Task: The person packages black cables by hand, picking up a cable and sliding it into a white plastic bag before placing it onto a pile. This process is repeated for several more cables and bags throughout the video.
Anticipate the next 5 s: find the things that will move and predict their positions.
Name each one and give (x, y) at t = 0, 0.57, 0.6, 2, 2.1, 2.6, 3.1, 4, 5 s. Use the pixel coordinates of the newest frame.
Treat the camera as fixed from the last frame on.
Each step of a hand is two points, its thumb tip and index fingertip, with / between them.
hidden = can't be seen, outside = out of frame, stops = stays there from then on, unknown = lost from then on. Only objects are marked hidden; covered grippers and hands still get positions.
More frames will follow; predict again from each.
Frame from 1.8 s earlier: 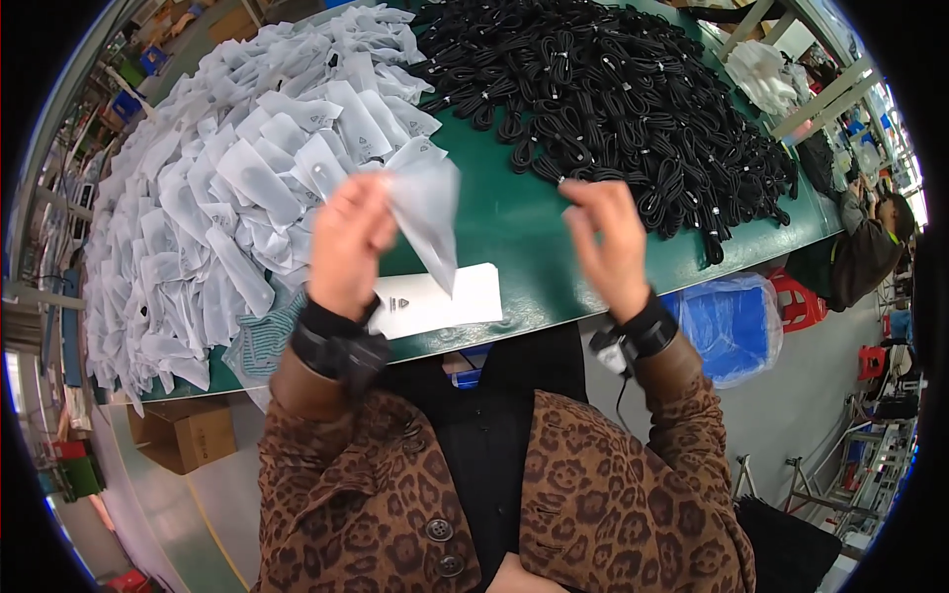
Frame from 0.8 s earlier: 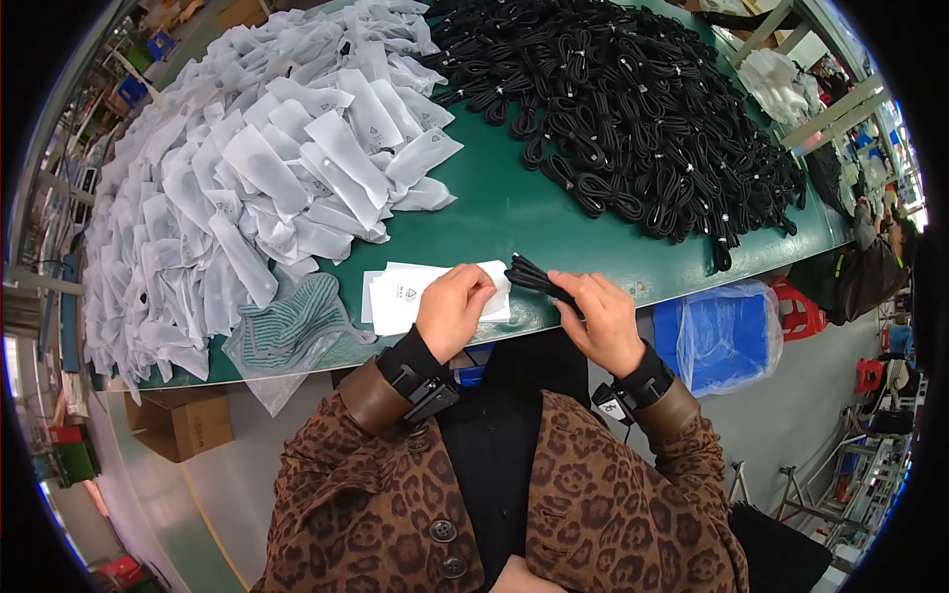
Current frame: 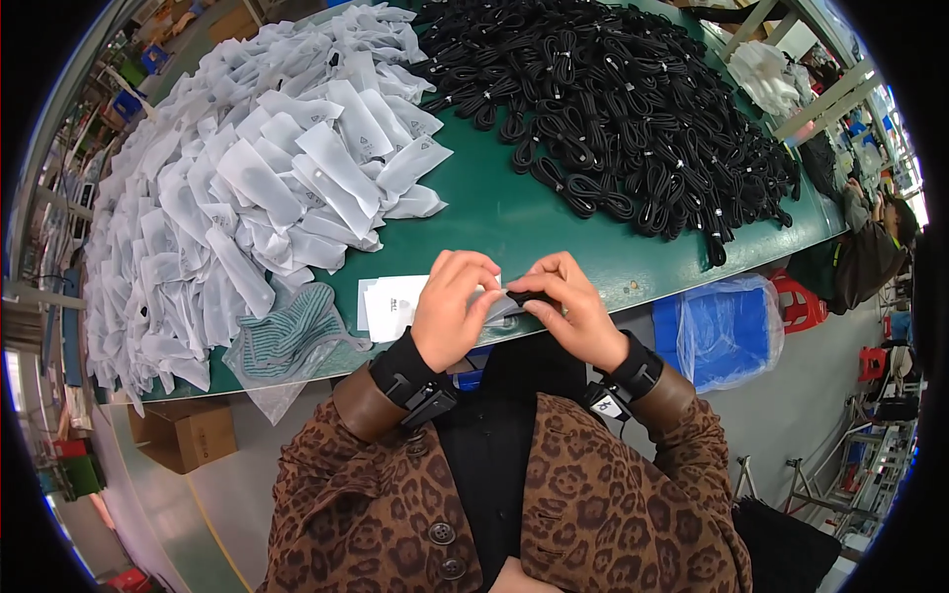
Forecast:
coiled black cable: (522, 296) (348, 168) (344, 169) hidden hidden hidden hidden hidden hidden
white plastic bag: (482, 301) (350, 189) (347, 189) (341, 165) (341, 165) (341, 165) (341, 165) hidden hidden
coiled black cable: hidden (592, 215) (589, 214) (526, 284) (523, 287) (520, 286) (493, 303) hidden hidden
white plastic bag: hidden (434, 301) (434, 301) (416, 305) (415, 306) (413, 296) (477, 304) (330, 158) hidden
coiled black cable: hidden (547, 216) (547, 216) (547, 216) (547, 216) (547, 216) (547, 216) (544, 218) (592, 186)
left hand: (493, 290)/(492, 289) (326, 143)/(333, 141) (319, 140)/(326, 137) (483, 299)/(480, 295) (481, 298)/(478, 295) (474, 289)/(474, 285) (476, 298)/(477, 290) (329, 210)/(323, 191) (484, 317)/(479, 295)
right hand: (529, 305)/(516, 274) (603, 217)/(606, 191) (603, 217)/(605, 192) (548, 300)/(533, 269) (545, 303)/(528, 274) (546, 297)/(516, 275) (514, 314)/(507, 290) (542, 256)/(539, 228) (603, 204)/(603, 167)

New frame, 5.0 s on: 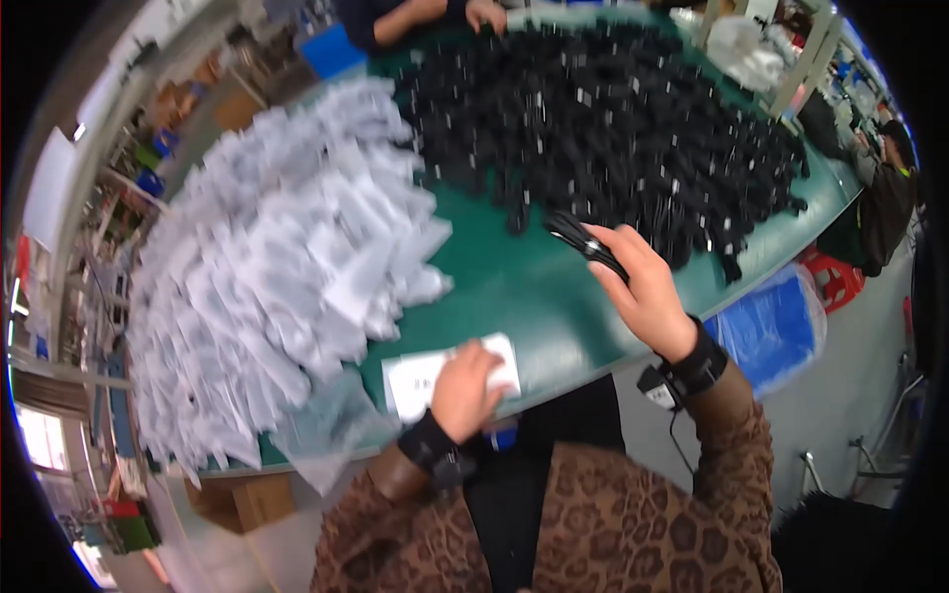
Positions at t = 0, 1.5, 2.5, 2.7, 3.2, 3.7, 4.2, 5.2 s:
coiled black cable: (586, 245) (546, 359) (546, 381) (521, 382) (488, 346) hidden hidden hidden
white plastic bag: (433, 381) (436, 388) (430, 393) (493, 384) (483, 365) (330, 230) hidden hidden
coiled black cable: hidden hidden hidden hidden hidden (576, 169) (584, 229) (549, 316)
striped cloth in clear bag: (329, 423) (329, 423) (329, 423) (329, 423) (329, 423) (329, 423) (334, 413) (305, 435)
left hand: (506, 386)/(497, 367) (505, 377)/(501, 374) (499, 381)/(497, 378) (493, 373)/(489, 369) (475, 342)/(470, 341) (320, 299)/(301, 275) (335, 425)/(324, 417) (286, 443)/(268, 441)
right hand: (601, 261)/(593, 222) (568, 377)/(552, 344) (557, 370)/(537, 373) (543, 386)/(522, 373) (515, 366)/(502, 323) (577, 207)/(573, 181) (591, 233)/(585, 210) (573, 330)/(554, 300)

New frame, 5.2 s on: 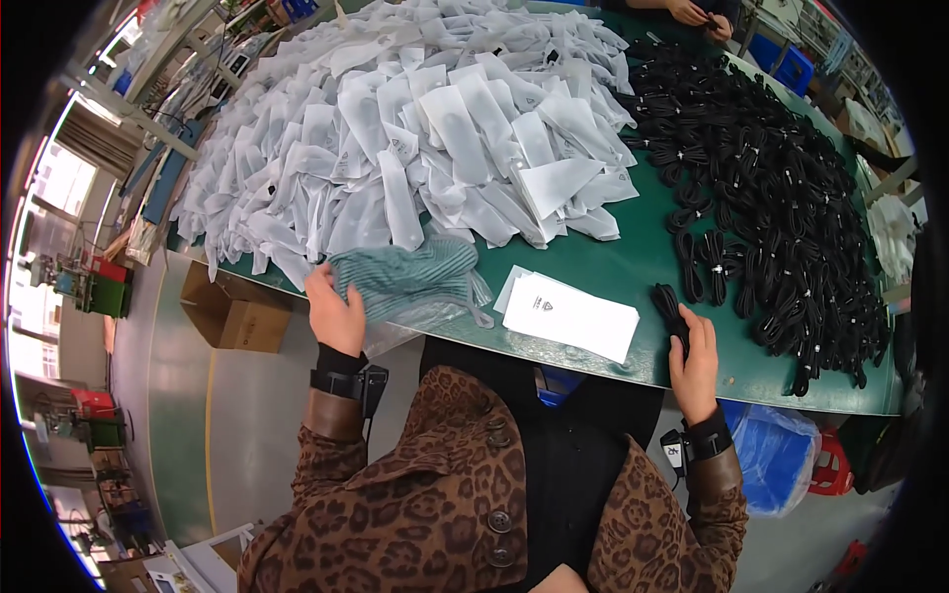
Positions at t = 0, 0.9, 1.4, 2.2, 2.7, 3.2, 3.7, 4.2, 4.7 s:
coiled black cable: (670, 316) (669, 320) (667, 309) (651, 337) (645, 360) (658, 335) hidden hidden hidden
white plastic bag: (571, 316) (571, 316) (571, 316) (545, 309) (577, 295) (614, 321) (566, 159) stops
coiled black cable: (687, 264) (687, 264) (687, 264) (687, 264) (687, 264) (687, 264) (685, 257) (664, 320) (643, 351)
white plastic bag: hidden hidden hidden hidden hidden hidden (567, 315) (548, 311) (551, 310)
left hand: (354, 281)/(336, 268) (409, 182)/(388, 177) (486, 196)/(485, 185) (608, 329)/(605, 324) (612, 340)/(616, 336) (624, 323)/(624, 315) (514, 115)/(500, 91) (611, 334)/(610, 328) (611, 324)/(607, 322)
right hand: (679, 341)/(685, 306) (678, 343)/(683, 310) (675, 330)/(683, 298) (661, 366)/(666, 332) (650, 371)/(651, 346) (651, 343)/(665, 319) (683, 296)/(690, 270) (670, 342)/(680, 321) (658, 369)/(663, 346)

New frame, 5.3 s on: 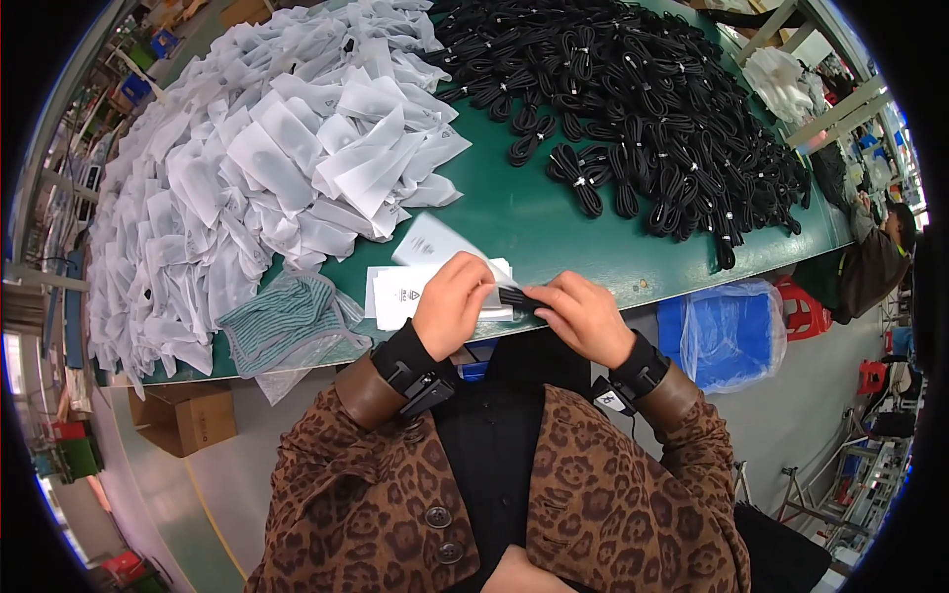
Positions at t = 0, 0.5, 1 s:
coiled black cable: (519, 298) (503, 274) hidden
white plastic bag: (443, 252) (484, 286) (320, 105)
left hand: (484, 285)/(484, 281) (483, 263)/(477, 257) (462, 262)/(461, 239)
right hand: (544, 310)/(534, 291) (525, 292)/(509, 263) (592, 203)/(565, 183)

